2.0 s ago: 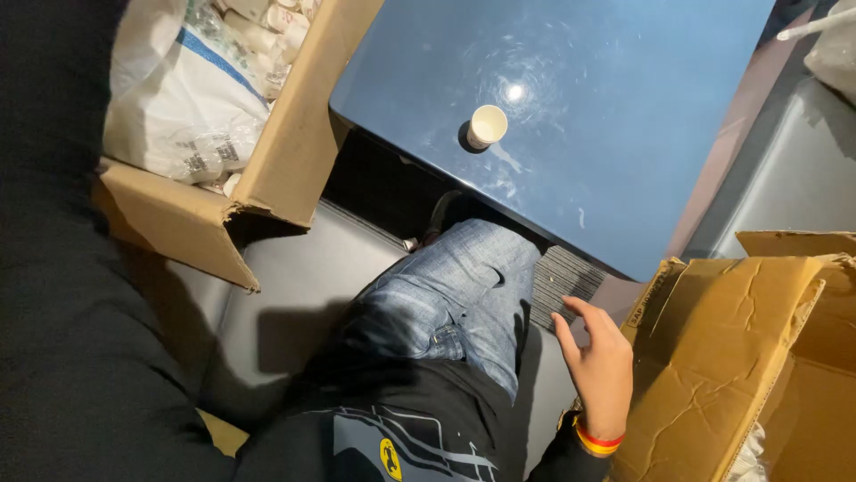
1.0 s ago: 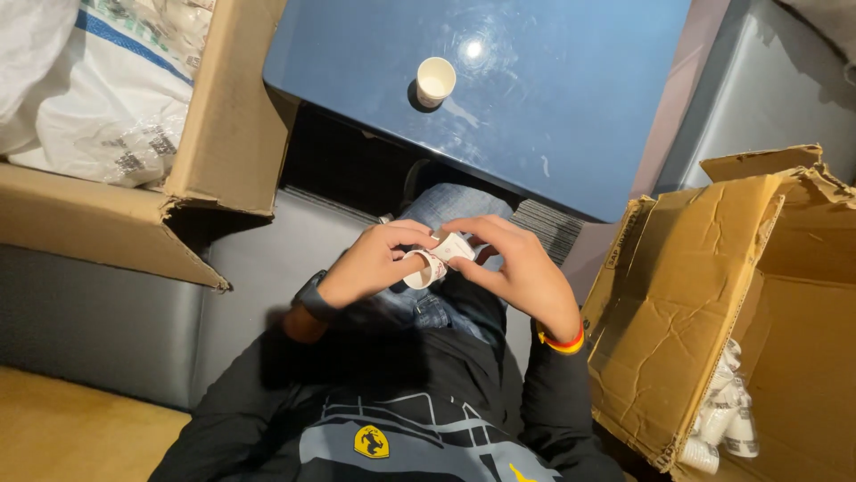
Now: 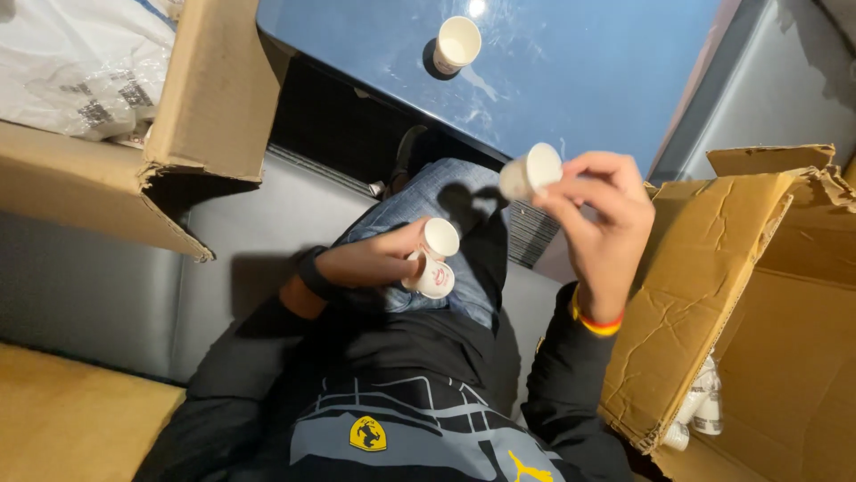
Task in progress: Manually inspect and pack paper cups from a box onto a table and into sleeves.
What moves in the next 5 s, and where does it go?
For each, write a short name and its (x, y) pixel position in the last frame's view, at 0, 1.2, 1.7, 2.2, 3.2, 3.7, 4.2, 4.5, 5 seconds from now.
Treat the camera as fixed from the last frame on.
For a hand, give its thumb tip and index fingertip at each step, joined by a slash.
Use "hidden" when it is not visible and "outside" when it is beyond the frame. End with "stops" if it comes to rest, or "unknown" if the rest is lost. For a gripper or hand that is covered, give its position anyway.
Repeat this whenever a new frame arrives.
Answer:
short stack of white paper cups: (456, 46) (456, 46) (456, 46) (456, 46) (456, 46) (456, 46) (456, 46) (464, 33) (468, 203)
bunch of white paper cups: (432, 260) (431, 250) (429, 251) (430, 240) (443, 233) (441, 237) (572, 97) hidden hidden
white paper cup stack: (530, 174) (539, 97) stops
left hand: (427, 267)/(453, 241) (427, 233)/(452, 248) (424, 211)/(455, 234) (438, 232)/(451, 232) (440, 223)/(460, 234) (444, 249)/(469, 208) (468, 121)/(410, 39) (486, 76)/(454, 5) (472, 220)/(481, 189)
right hand: (527, 203)/(537, 194) (539, 140)/(555, 110) (448, 247)/(448, 221) (452, 258)/(449, 244) (471, 241)/(473, 223) (520, 164)/(537, 130) (565, 130)/(573, 115) (538, 131)/(566, 91) (521, 165)/(547, 135)

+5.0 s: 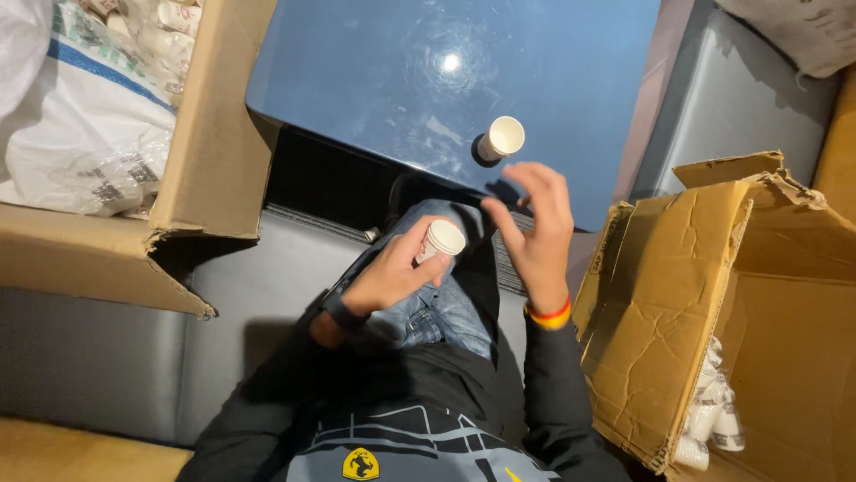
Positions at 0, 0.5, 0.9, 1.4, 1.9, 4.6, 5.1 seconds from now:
white paper cup: hidden (492, 179) (499, 135) hidden hidden hidden hidden
white paper cup: hidden hidden hidden (524, 126) (499, 131) hidden hidden
right hand: (485, 204)/(502, 176) (509, 194)/(512, 185) (475, 209)/(483, 179) (531, 144)/(537, 136) (456, 260)/(454, 249) (567, 127)/(576, 129) (454, 264)/(463, 219)

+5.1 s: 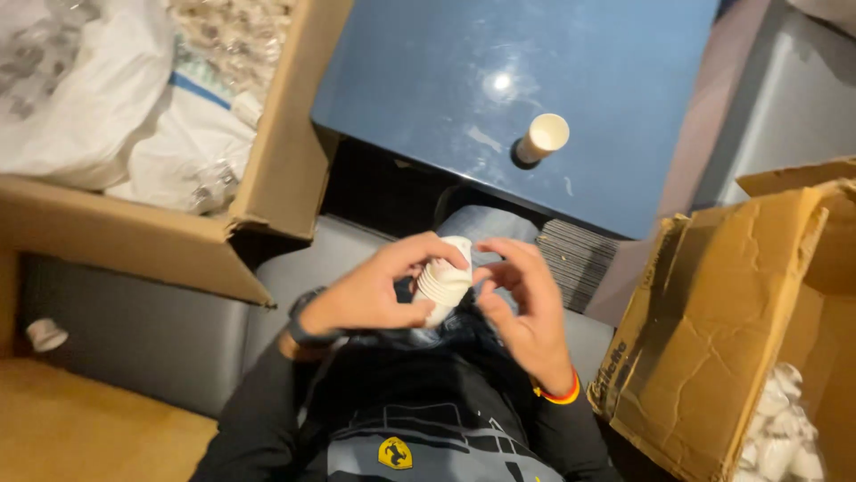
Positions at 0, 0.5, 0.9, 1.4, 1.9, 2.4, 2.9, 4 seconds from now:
nested bunch of white paper cups: (443, 278) (463, 305) (448, 299) (444, 298) (464, 284) (450, 296) (454, 294) (446, 264)
white paper cup: hidden (495, 269) (585, 146) (551, 147) (547, 149) hidden hidden hidden
white paper cup: hidden hidden hidden hidden hidden (574, 135) (549, 148) hidden
left hand: (423, 302)/(452, 257) (457, 322)/(474, 260) (441, 299)/(468, 263) (443, 290)/(463, 264) (468, 293)/(475, 255) (458, 303)/(467, 263) (461, 307)/(470, 270) (439, 267)/(457, 245)
right hand: (488, 289)/(499, 245) (500, 287)/(511, 247) (560, 170)/(600, 130) (542, 173)/(562, 144) (482, 307)/(481, 286) (579, 153)/(590, 143) (542, 174)/(567, 154) (481, 262)/(490, 228)

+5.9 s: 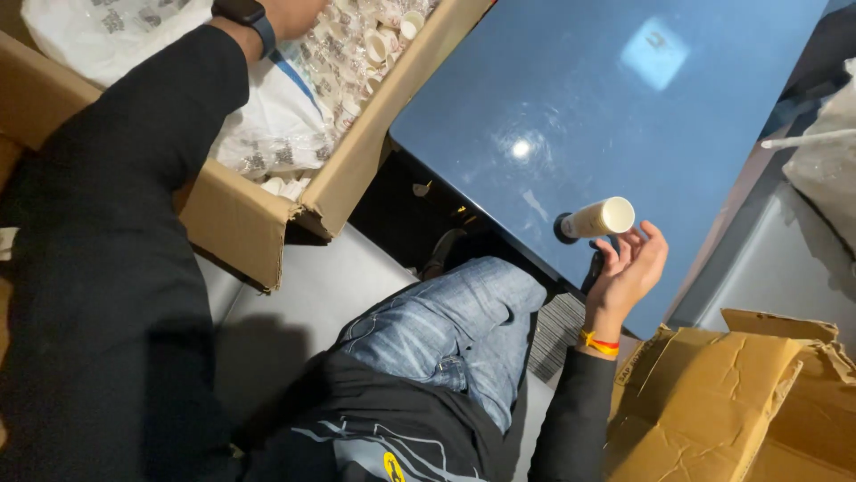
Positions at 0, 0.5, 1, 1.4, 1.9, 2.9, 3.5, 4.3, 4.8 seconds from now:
white paper cup with red print: hidden hidden hidden hidden hidden (521, 173) (587, 189) stops
nested white paper cups: hidden hidden hidden hidden hidden (485, 143) (533, 171) (504, 157) (504, 157)
white paper cup with red print: hidden hidden hidden hidden hidden hidden (562, 143) (546, 126) (546, 126)
nested pair of white paper cups: hidden hidden hidden hidden hidden (484, 98) (564, 117) (531, 64) (547, 56)
right hand: (661, 240)/(649, 222) (662, 236)/(642, 223) (651, 226)/(641, 219) (640, 231)/(638, 227) (640, 234)/(636, 231) (635, 240)/(631, 239) stops

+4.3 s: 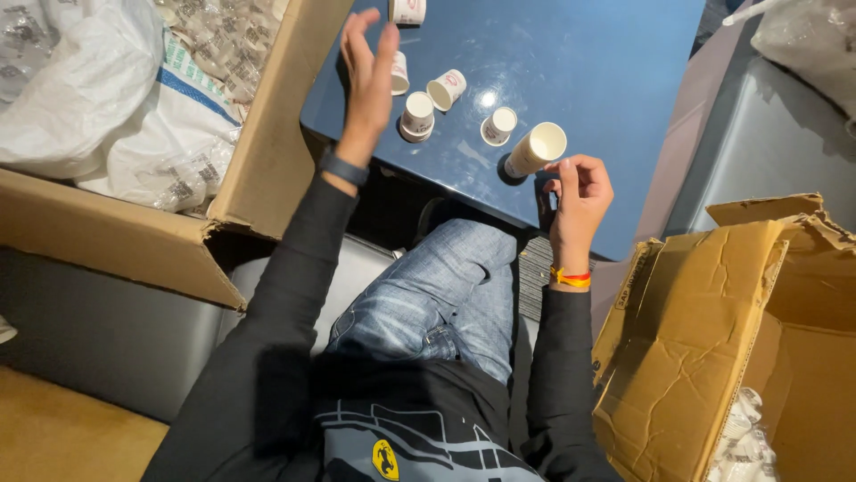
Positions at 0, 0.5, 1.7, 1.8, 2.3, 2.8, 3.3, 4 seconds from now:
white paper cup stack: (535, 150) (535, 150) (535, 150) (535, 150) (565, 137) (541, 150) (525, 133) (543, 136)
nested white paper cups: (417, 115) (417, 115) (417, 115) (417, 115) (417, 115) (417, 115) (417, 115) (455, 135)
nested pair of white paper cups: (408, 9) outside (457, 258) (452, 231) (566, 157) (579, 132) (555, 120) hidden
white paper cup with red print: hidden hidden hidden (499, 237) (577, 130) hidden hidden hidden
left hand: (392, 40)/(377, 15) (423, 6)/outside (442, 277)/(448, 231) (439, 253)/(441, 206) (566, 186)/(578, 115) (598, 152)/(597, 103) (554, 163)/(562, 89) (465, 161)/(454, 107)
right hand: (567, 160)/(566, 162) (572, 160)/(569, 164) (461, 278)/(471, 244) (490, 257)/(512, 224) (555, 153)/(626, 117) (513, 168)/(543, 134) (516, 163)/(547, 123) (524, 154)/(568, 124)

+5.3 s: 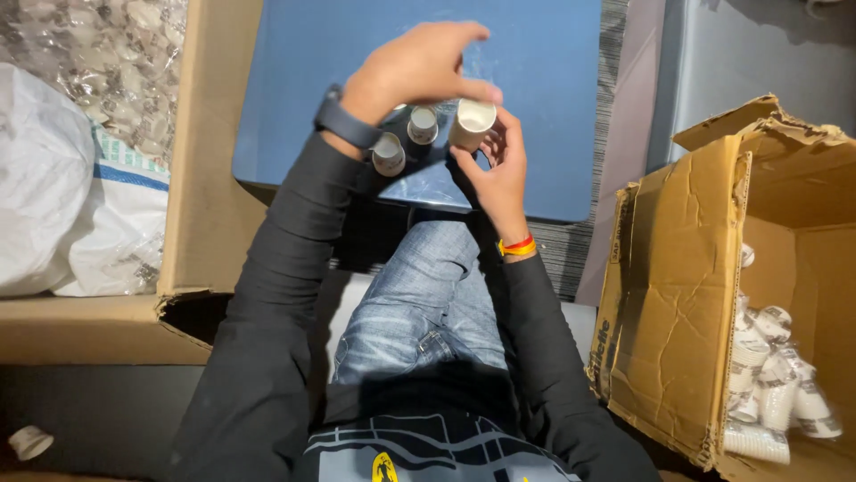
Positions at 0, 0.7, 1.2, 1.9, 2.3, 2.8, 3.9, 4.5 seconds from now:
white paper cup with red print: (347, 90) (347, 90) (399, 51) (352, 102) (377, 95) (382, 95) (434, 106) (434, 106)
white paper cup with red print: (312, 92) (312, 92) (312, 92) (312, 92) (312, 92) (312, 92) (369, 68) (420, 88)
left hand: (474, 89)/(468, 40) (416, 58)/(390, 18) (414, 77)/(396, 61) (368, 122)/(352, 113) (376, 115)/(366, 106) (374, 116)/(363, 101) (371, 92)/(357, 76) (424, 108)/(412, 83)

